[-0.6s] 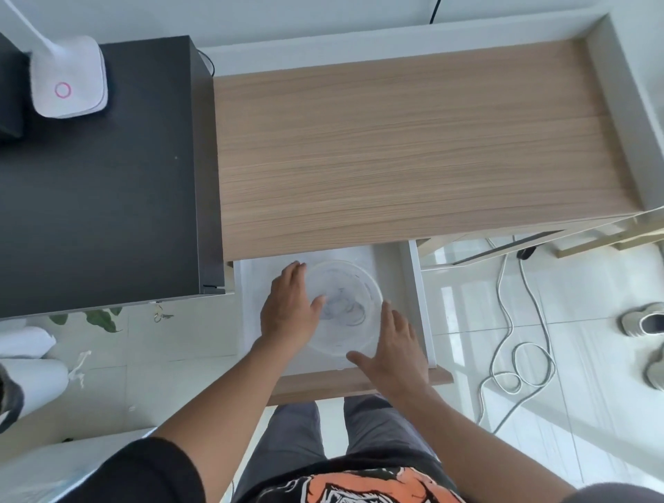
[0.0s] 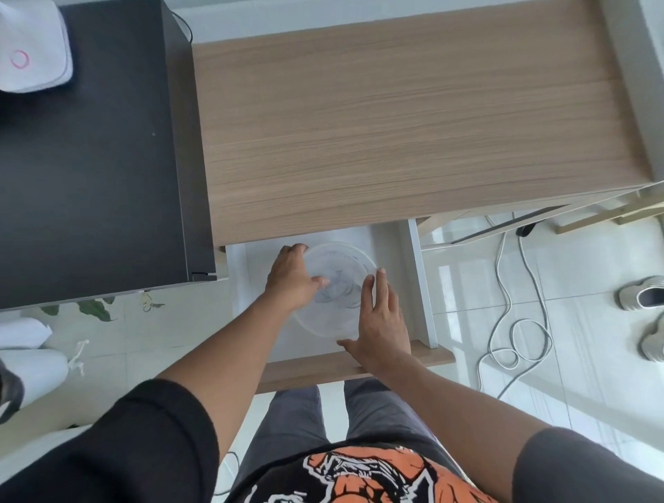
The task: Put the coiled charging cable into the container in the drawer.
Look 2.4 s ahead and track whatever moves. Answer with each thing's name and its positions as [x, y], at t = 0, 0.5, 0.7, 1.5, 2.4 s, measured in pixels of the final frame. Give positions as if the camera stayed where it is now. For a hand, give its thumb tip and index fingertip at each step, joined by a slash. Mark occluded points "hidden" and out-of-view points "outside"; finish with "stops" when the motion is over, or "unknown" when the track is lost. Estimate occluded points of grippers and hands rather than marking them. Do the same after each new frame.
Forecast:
white drawer with wooden front: [332, 316] [332, 316] [332, 316] [332, 316] [320, 249]
left hand: [327, 278]/[304, 249] [301, 291]/[272, 272] [299, 314]/[296, 320] [232, 378]/[214, 376] [237, 287]/[245, 284]
right hand: [336, 341]/[370, 277] [351, 280]/[370, 243] [349, 259]/[353, 237] [465, 333]/[475, 333] [419, 252]/[408, 258]

